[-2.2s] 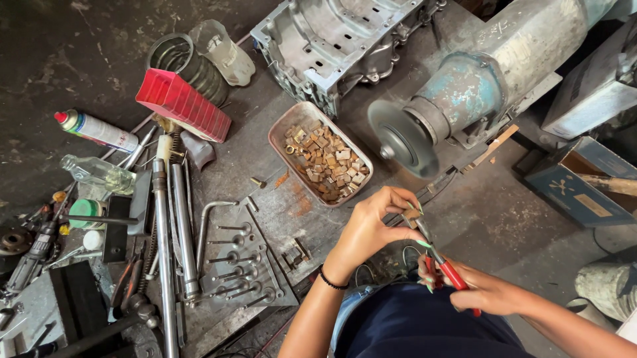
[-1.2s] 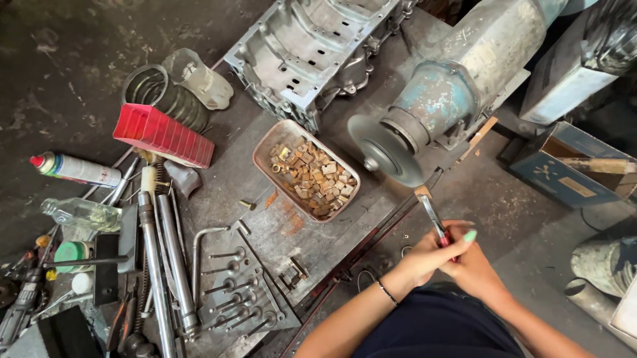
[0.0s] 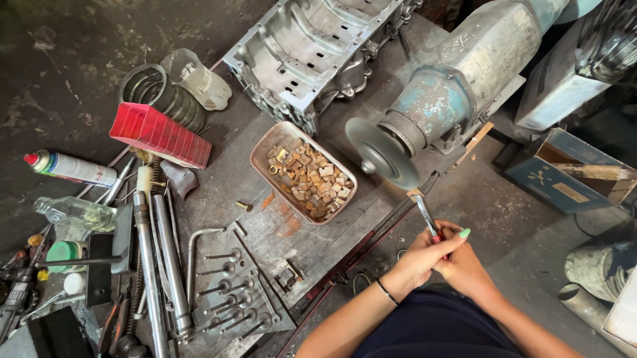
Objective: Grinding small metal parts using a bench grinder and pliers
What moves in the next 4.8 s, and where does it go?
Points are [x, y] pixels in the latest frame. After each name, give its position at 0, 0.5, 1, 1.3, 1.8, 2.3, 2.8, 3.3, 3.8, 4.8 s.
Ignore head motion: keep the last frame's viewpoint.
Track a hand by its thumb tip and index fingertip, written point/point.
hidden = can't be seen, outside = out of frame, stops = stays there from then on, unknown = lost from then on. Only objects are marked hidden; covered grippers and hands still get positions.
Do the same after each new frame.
red-handled pliers: [432, 227] [434, 235] [449, 264] [449, 272] [439, 269] [440, 268] [443, 267] [439, 267] [438, 245] [433, 218]
small rusty metal block: [413, 194] [414, 207] [425, 227] [422, 233] [409, 234] [412, 235] [413, 233] [412, 233] [424, 217] [414, 194]
left hand: [466, 236]/[460, 232] [445, 240]/[443, 237] [431, 239]/[417, 218] [421, 240]/[421, 224] [408, 242]/[417, 228] [412, 243]/[422, 228] [411, 240]/[421, 227] [410, 240]/[420, 226] [445, 255]/[443, 229] [453, 218]/[445, 217]
right hand: [431, 257]/[428, 230] [438, 274]/[425, 258] [456, 301]/[439, 281] [457, 312]/[438, 300] [439, 300]/[429, 292] [444, 299]/[428, 286] [454, 299]/[425, 267] [441, 293]/[427, 278] [431, 259]/[426, 249] [438, 223]/[435, 242]

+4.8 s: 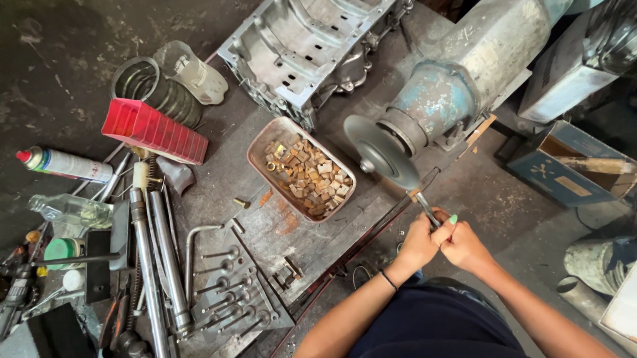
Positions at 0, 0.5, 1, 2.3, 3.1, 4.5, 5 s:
red-handled pliers: [433, 219] [435, 219] [432, 218] [419, 233] [417, 239] [448, 280] [445, 279]
small rusty metal block: [414, 194] [412, 194] [407, 196] [425, 191] [414, 208] [422, 250] [424, 246]
left hand: [454, 219]/[446, 218] [457, 216]/[453, 212] [454, 216]/[451, 213] [430, 237]/[429, 246] [420, 253]/[437, 241] [433, 271]/[415, 251] [431, 266]/[414, 249]
right hand: [438, 225]/[435, 244] [437, 231]/[437, 242] [437, 231]/[431, 230] [420, 242]/[413, 252] [410, 256]/[410, 271] [450, 301]/[442, 297] [443, 296]/[438, 298]

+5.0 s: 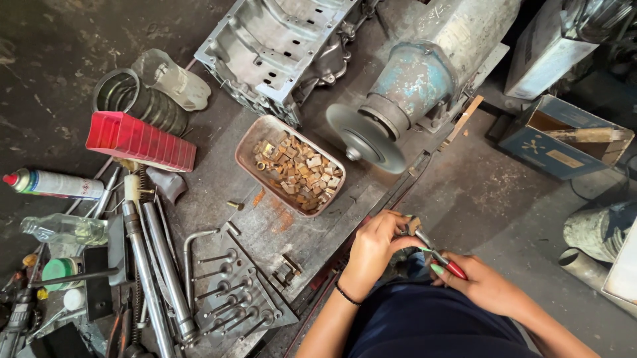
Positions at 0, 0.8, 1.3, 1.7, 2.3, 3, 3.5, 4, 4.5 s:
red-handled pliers: [438, 257] [438, 254] [439, 255] [439, 254] [430, 224] [427, 212] [407, 201] [403, 206] [408, 203]
small rusty metal block: [413, 225] [413, 221] [410, 223] [411, 222] [415, 196] [428, 176] [409, 166] [400, 175] [410, 167]
left hand: [420, 243]/[402, 229] [413, 233]/[406, 225] [408, 234]/[411, 205] [408, 233]/[412, 214] [441, 233]/[447, 218] [434, 214]/[449, 212] [428, 221]/[430, 213] [415, 226]/[413, 223] [435, 221]/[427, 216]
right hand: [437, 273]/[433, 276] [435, 266]/[433, 273] [439, 268]/[438, 271] [437, 268]/[433, 267] [441, 249]/[433, 230] [407, 246]/[418, 225] [382, 228]/[414, 220] [381, 236]/[411, 226] [386, 233]/[416, 224]

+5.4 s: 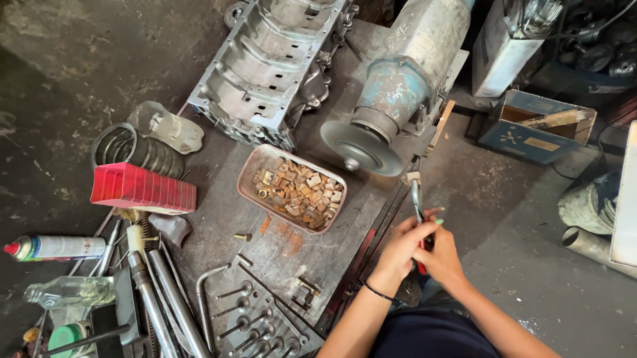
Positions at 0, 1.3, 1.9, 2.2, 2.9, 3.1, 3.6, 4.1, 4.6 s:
red-handled pliers: [418, 212] [408, 205] [439, 227] [447, 198] [418, 158] [419, 156] [414, 158] [413, 161] [410, 164]
small rusty metal block: [412, 178] [400, 176] [400, 204] [407, 195] [391, 183] [393, 181] [389, 180] [389, 182] [386, 185]
left hand: [443, 219]/[438, 214] [429, 210]/[430, 208] [464, 223]/[465, 220] [459, 180]/[467, 189] [419, 137]/[432, 139] [420, 133]/[431, 134] [414, 142]/[425, 145] [416, 142]/[424, 142] [408, 145]/[417, 147]
right hand: [409, 247]/[420, 234] [395, 236]/[416, 220] [463, 254]/[426, 228] [473, 210]/[444, 193] [442, 149]/[453, 152] [442, 146]/[453, 150] [442, 147]/[451, 150] [435, 148]/[446, 157] [432, 150]/[443, 162]

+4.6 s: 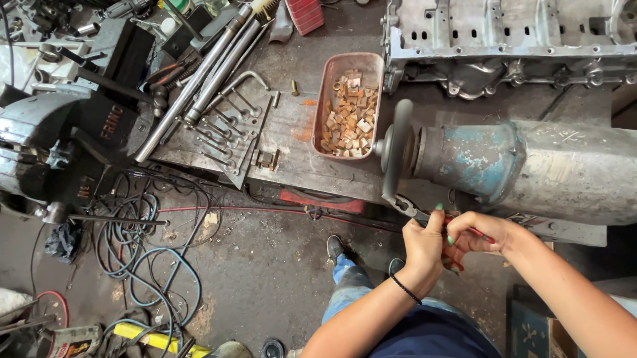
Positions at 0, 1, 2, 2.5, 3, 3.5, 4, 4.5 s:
red-handled pliers: [422, 216] [424, 217] [455, 261] [473, 304] [445, 335] [439, 336] [434, 306] [432, 306]
small rusty metal block: [391, 199] [393, 200] [415, 233] [427, 274] [401, 324] [396, 328] [396, 281] [395, 284]
left hand: [442, 207]/[444, 217] [447, 206]/[451, 219] [492, 271]/[485, 279] [408, 308]/[457, 273] [385, 349]/[424, 334] [377, 351]/[392, 328] [402, 307]/[386, 293] [406, 310]/[384, 290]
right hand: [447, 234]/[439, 250] [448, 236]/[439, 253] [476, 297]/[454, 247] [497, 340]/[470, 297] outside/[444, 340] outside/[467, 357] [460, 342]/[443, 336] [454, 339]/[438, 341]

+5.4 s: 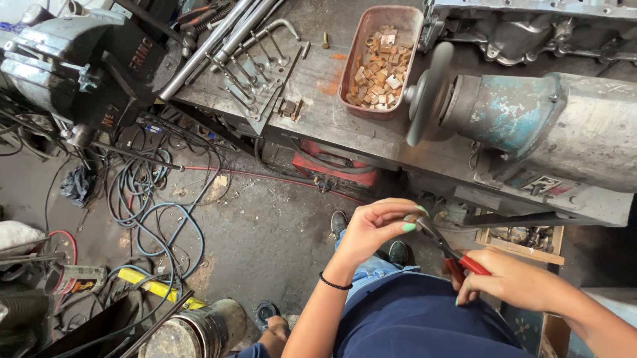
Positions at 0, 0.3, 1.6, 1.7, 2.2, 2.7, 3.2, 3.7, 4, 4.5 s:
red-handled pliers: [448, 252] [448, 251] [449, 176] [450, 175] [448, 173] [454, 174] [442, 195] [431, 172] [423, 193] [431, 236]
small rusty metal block: [411, 220] [412, 215] [409, 150] [410, 148] [415, 148] [421, 149] [418, 171] [406, 152] [393, 175] [393, 221]
left hand: [412, 228]/[418, 211] [411, 223]/[416, 207] [471, 165]/[471, 178] [472, 165]/[472, 178] [470, 157]/[469, 176] [479, 160]/[478, 180] [468, 193]/[469, 186] [454, 165]/[459, 166] [428, 201]/[437, 169] [386, 221]/[405, 209]
right hand: [464, 287]/[458, 290] [468, 287]/[460, 291] [466, 196]/[456, 198] [465, 196]/[459, 196] [465, 190]/[459, 185] [469, 196]/[462, 198] [452, 214]/[451, 216] [448, 191]/[458, 196] [441, 210]/[436, 208] [456, 248]/[466, 246]

